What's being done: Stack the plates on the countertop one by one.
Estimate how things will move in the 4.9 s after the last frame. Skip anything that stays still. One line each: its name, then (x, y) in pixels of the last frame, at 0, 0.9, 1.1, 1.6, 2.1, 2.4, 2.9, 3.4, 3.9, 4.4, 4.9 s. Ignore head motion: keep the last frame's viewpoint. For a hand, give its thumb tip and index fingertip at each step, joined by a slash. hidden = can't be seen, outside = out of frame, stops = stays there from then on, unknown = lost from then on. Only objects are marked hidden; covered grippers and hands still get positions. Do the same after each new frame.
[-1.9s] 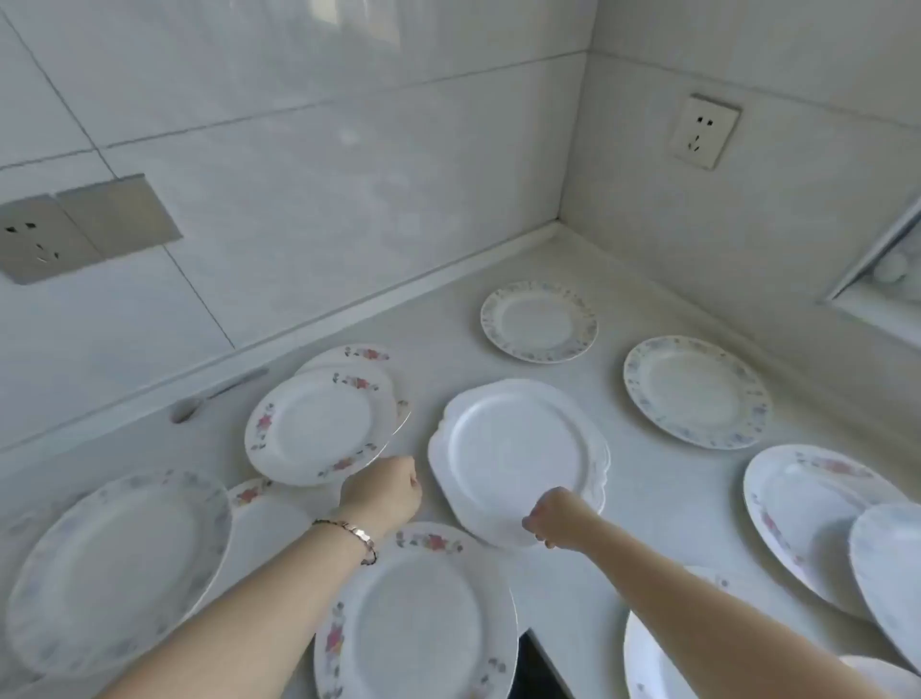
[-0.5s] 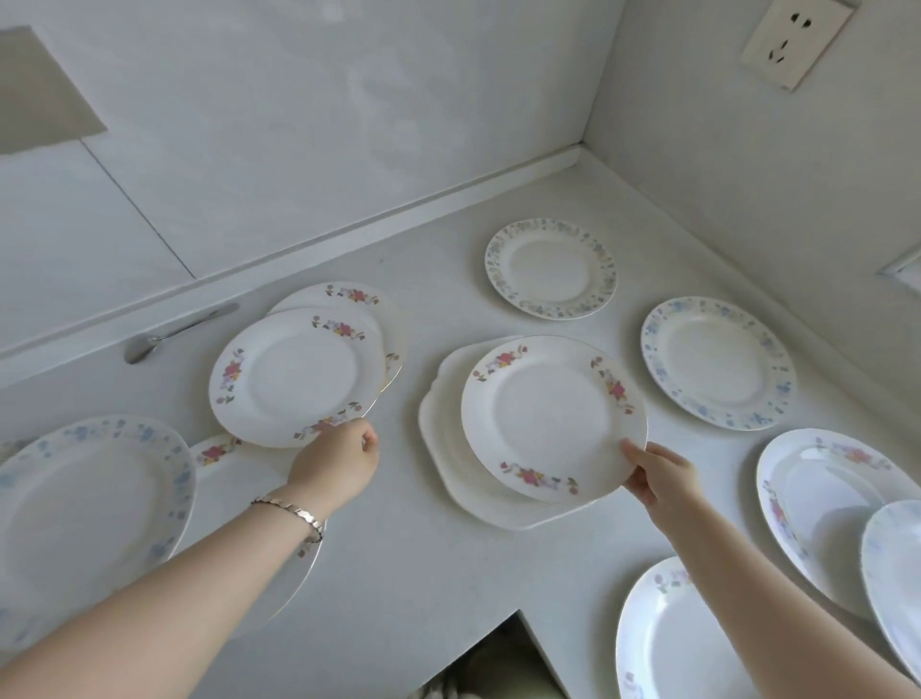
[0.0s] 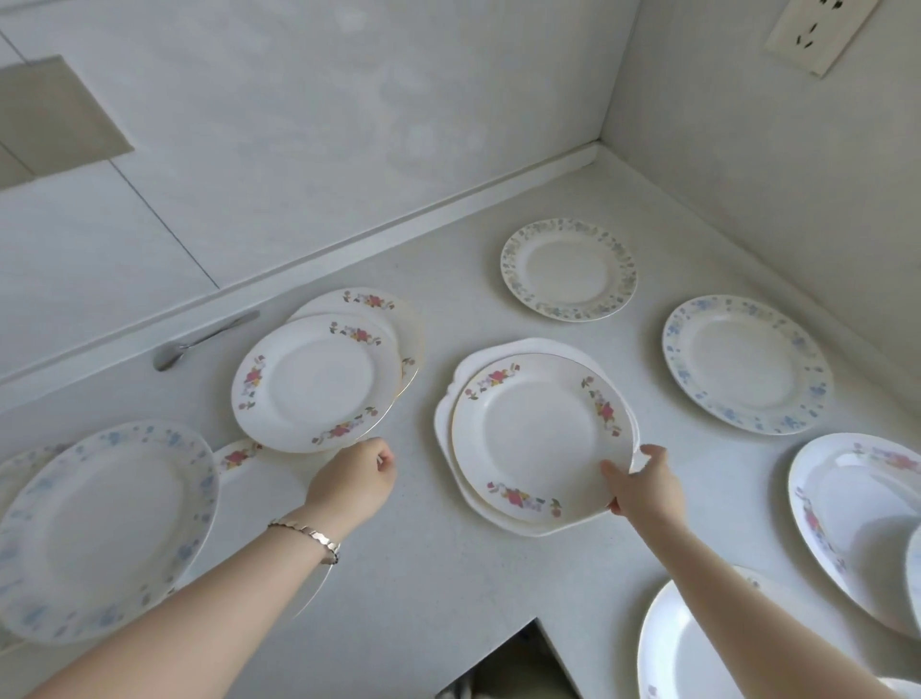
white plate with pink flowers: (317, 382) (317, 382) (311, 383) (420, 376) (536, 429) (534, 432) (531, 430) (529, 430) (529, 430) hidden hidden
white plate with blue floral rim: (747, 363) (747, 363) (747, 363) (747, 363) (747, 363) (747, 363) (747, 363) (749, 361) (649, 397) (548, 435) (539, 427)
left hand: (378, 458)/(390, 471) (304, 459)/(312, 454) (300, 429)/(302, 429) (367, 428)/(367, 418) (477, 458)/(480, 452) (469, 462)/(458, 486) (467, 452)/(452, 467) (416, 438)/(420, 437) (390, 465)/(404, 464) (360, 491)/(375, 489) (365, 488)/(379, 488)
right hand: (611, 462)/(635, 448) (582, 446)/(594, 452) (563, 456)/(570, 461) (640, 491)/(639, 498) (682, 531)/(678, 535) (667, 522)/(665, 529) (706, 478)/(696, 485) (731, 406)/(727, 404) (699, 460)/(705, 452) (604, 493)/(601, 489) (597, 484)/(616, 461)

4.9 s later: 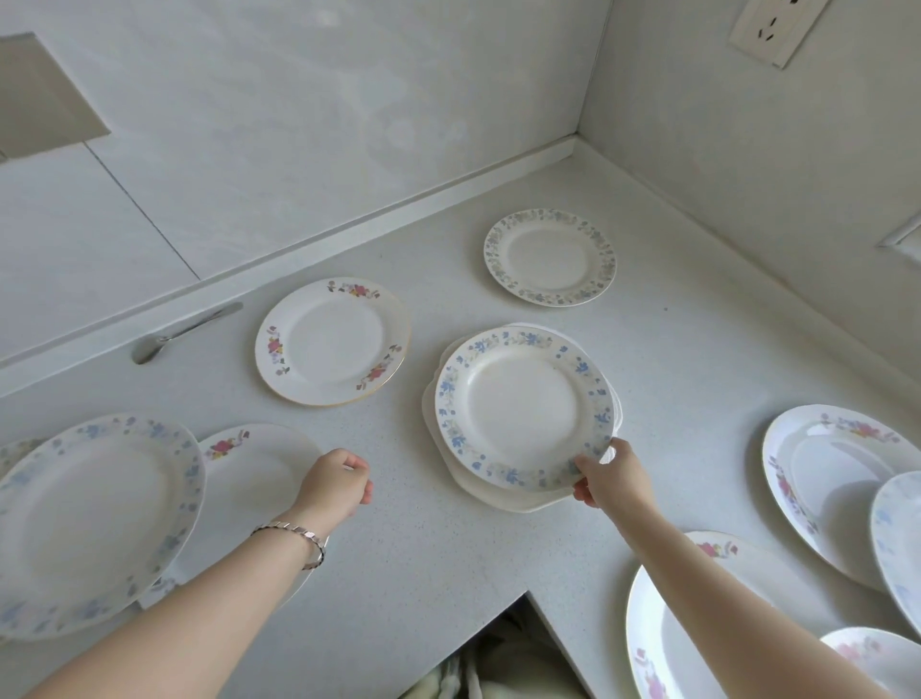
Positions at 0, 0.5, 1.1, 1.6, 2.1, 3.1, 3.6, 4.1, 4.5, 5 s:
white plate with pink flowers: (331, 340) (332, 342) (404, 315) (528, 416) (523, 408) (521, 413) (521, 413) (521, 413) (521, 413) hidden
white plate with pastel leafy rim: (550, 257) (550, 257) (550, 257) (550, 257) (550, 257) (549, 255) (561, 257) (550, 393) (540, 414) (530, 402)
left hand: (354, 472)/(369, 470) (327, 388)/(330, 390) (360, 375)/(360, 363) (469, 456)/(470, 448) (459, 440)/(451, 459) (407, 322)/(411, 328) (394, 348)/(398, 358) (364, 424)/(371, 431) (366, 454)/(374, 465) (367, 472)/(375, 482)
right hand: (582, 459)/(600, 438) (572, 421)/(572, 410) (616, 426)/(607, 424) (663, 460)/(653, 451) (653, 466)/(647, 457) (577, 297)/(580, 299) (609, 289)/(614, 288) (623, 432)/(623, 434) (606, 458)/(599, 465) (593, 441)/(611, 431)

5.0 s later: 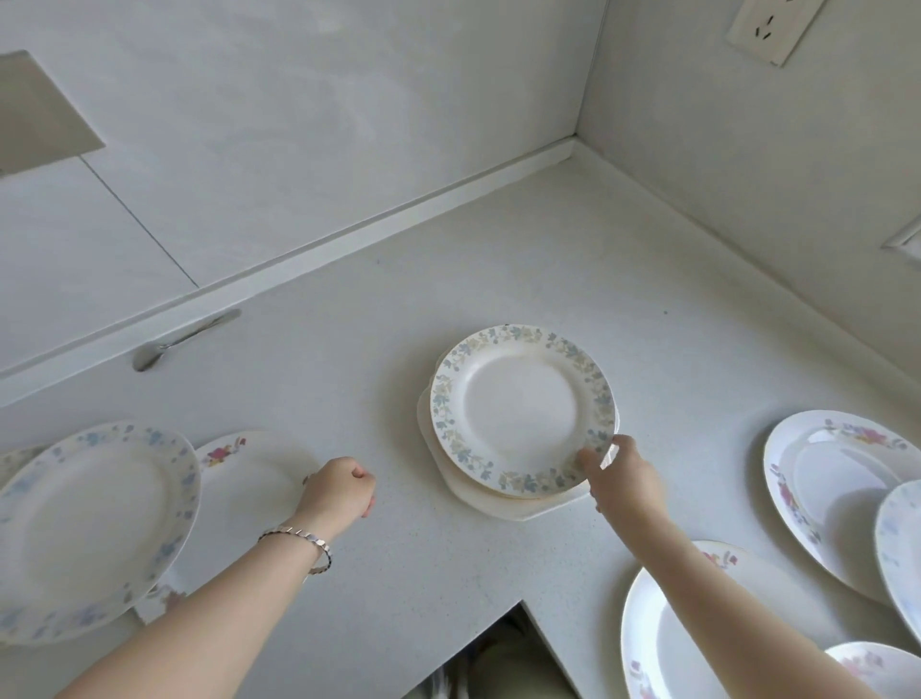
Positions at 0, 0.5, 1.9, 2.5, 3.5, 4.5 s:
white plate with blue floral rim: (83, 530) (83, 530) (399, 392) (516, 406) stops
white plate with pink flowers: (230, 526) (230, 526) (230, 526) (230, 526) (230, 526) (286, 495)
left hand: (361, 480)/(369, 490) (232, 546)/(243, 551) (331, 447)/(331, 435) (466, 438)/(468, 433) (430, 438)/(442, 447) (136, 599)/(150, 601)
right hand: (587, 448)/(607, 438) (383, 473)/(382, 465) (553, 432)/(544, 433) (631, 443)/(619, 445) (534, 431)/(526, 425) (337, 481)/(340, 480)

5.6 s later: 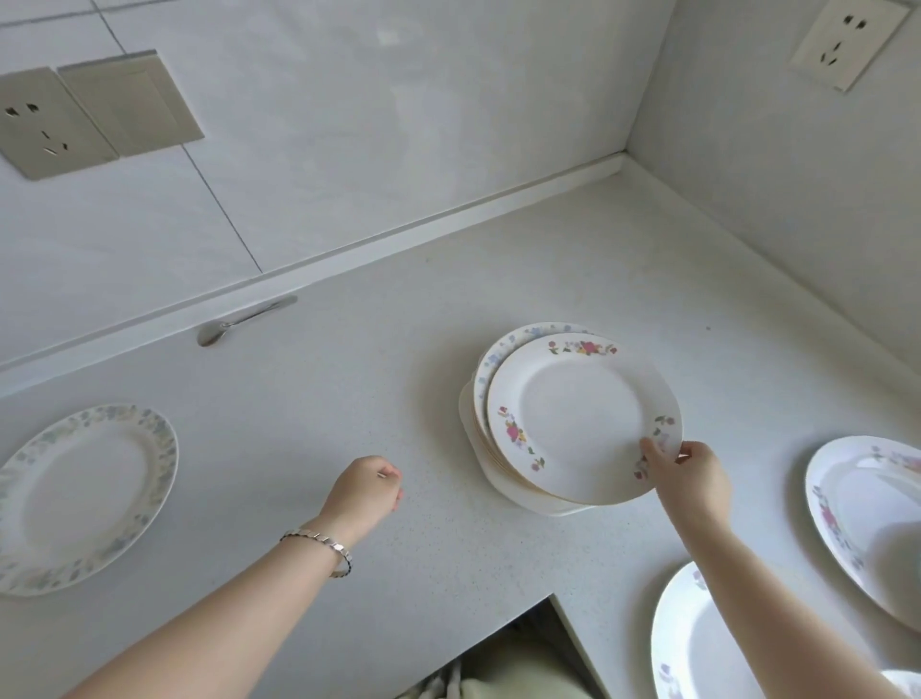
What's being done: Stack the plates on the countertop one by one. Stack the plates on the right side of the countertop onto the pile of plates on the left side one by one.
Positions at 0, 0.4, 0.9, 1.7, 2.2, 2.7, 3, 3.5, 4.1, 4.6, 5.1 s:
white plate with pink flowers: (584, 418) (568, 405) (563, 415) (563, 415) (563, 415) (563, 415) (563, 415) hidden hidden hidden hidden
white plate with pastel leafy rim: (78, 497) (78, 497) (78, 497) (105, 490) (283, 413) (553, 386) (562, 391) (562, 398) (555, 400) (551, 391) (551, 391)
left hand: (387, 477)/(402, 483) (394, 473)/(411, 479) (339, 494)/(354, 498) (83, 552)/(81, 545) (244, 480)/(230, 467) (508, 428)/(506, 409) (523, 429)/(523, 409) (514, 413)/(491, 438) (513, 406)/(470, 370) (734, 495)/(755, 504) (868, 634)/(905, 664)
right hand: (650, 440)/(659, 454) (621, 427)/(652, 417) (495, 421)/(498, 409) (284, 490)/(278, 499) (433, 455)/(436, 457) (672, 451)/(668, 459) (710, 461)/(701, 467) (691, 460)/(684, 467) (679, 517)/(673, 523) (917, 693)/(893, 694) outside

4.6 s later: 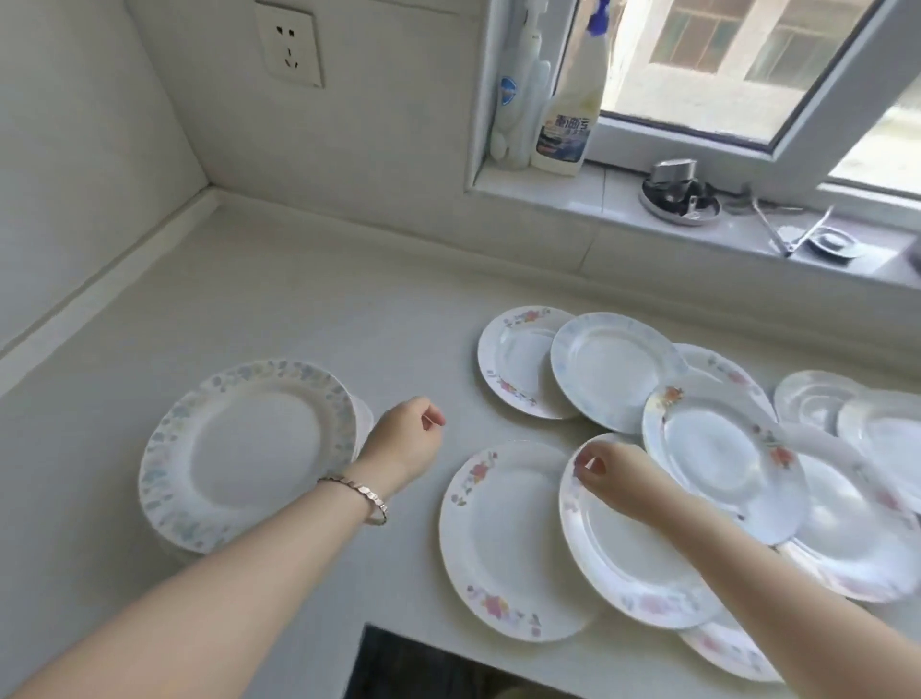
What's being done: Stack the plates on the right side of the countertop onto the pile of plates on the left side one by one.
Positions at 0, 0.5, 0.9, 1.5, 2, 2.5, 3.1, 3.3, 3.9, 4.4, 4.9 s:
white plate with orange flowers: (724, 457) (713, 464) (718, 464) (515, 428) (314, 441) (274, 446) (253, 452) stops
white plate with pink flowers: (643, 530) (643, 530) (643, 530) (643, 530) (643, 530) (643, 530) (643, 530) (643, 530) (645, 536) (655, 540) (404, 425)
left hand: (431, 429)/(442, 427) (553, 449)/(572, 452) (538, 455)/(555, 458) (319, 455)/(338, 454) (107, 518)/(129, 514) (123, 516)/(150, 510) (322, 447)/(337, 452) (430, 437)/(442, 444) (489, 459)/(509, 465) (461, 458)/(478, 466) (219, 494)/(246, 486)
right hand: (581, 466)/(576, 476) (766, 453)/(792, 463) (786, 436)/(794, 471) (591, 385)/(592, 408) (390, 393)/(394, 421) (358, 416)/(365, 403) (467, 472)/(465, 473) (586, 479)/(581, 481) (691, 483)/(711, 507) (702, 477)/(711, 502) (482, 377)/(479, 415)

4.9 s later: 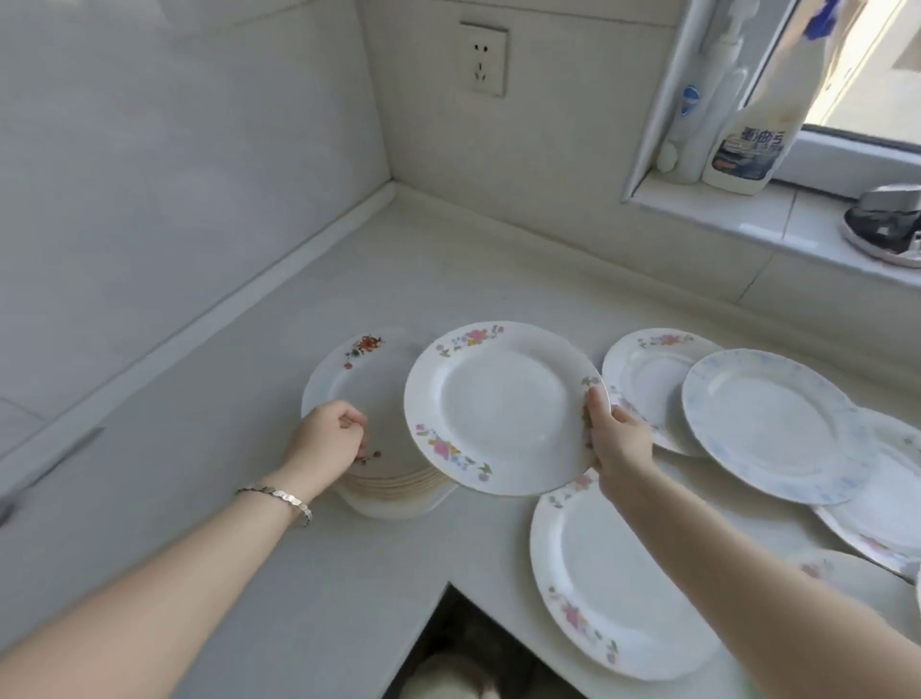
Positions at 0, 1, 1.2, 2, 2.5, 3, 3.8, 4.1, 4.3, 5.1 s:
white plate with pink flowers: (507, 408) (382, 401) (376, 401) (376, 401) (376, 401) hidden hidden hidden hidden hidden
white plate with pink flowers: (629, 572) (629, 572) (629, 572) (619, 547) (450, 361) (387, 397) stops
left hand: (348, 427)/(368, 426) (294, 422)/(315, 415) (358, 417)/(379, 415) (555, 467)/(564, 490) (357, 375)/(381, 384) (296, 400)/(310, 413) (319, 404)/(302, 399) (314, 409)/(299, 399) (357, 394)/(326, 367) (725, 455)/(707, 453)
right hand: (591, 381)/(581, 417) (451, 394)/(464, 388) (509, 409)/(506, 431) (761, 539)/(742, 530) (654, 482)/(641, 480) (590, 471)/(578, 471) (572, 467)/(563, 468) (568, 474)/(561, 474) (581, 475)/(572, 475) (873, 532)/(851, 525)

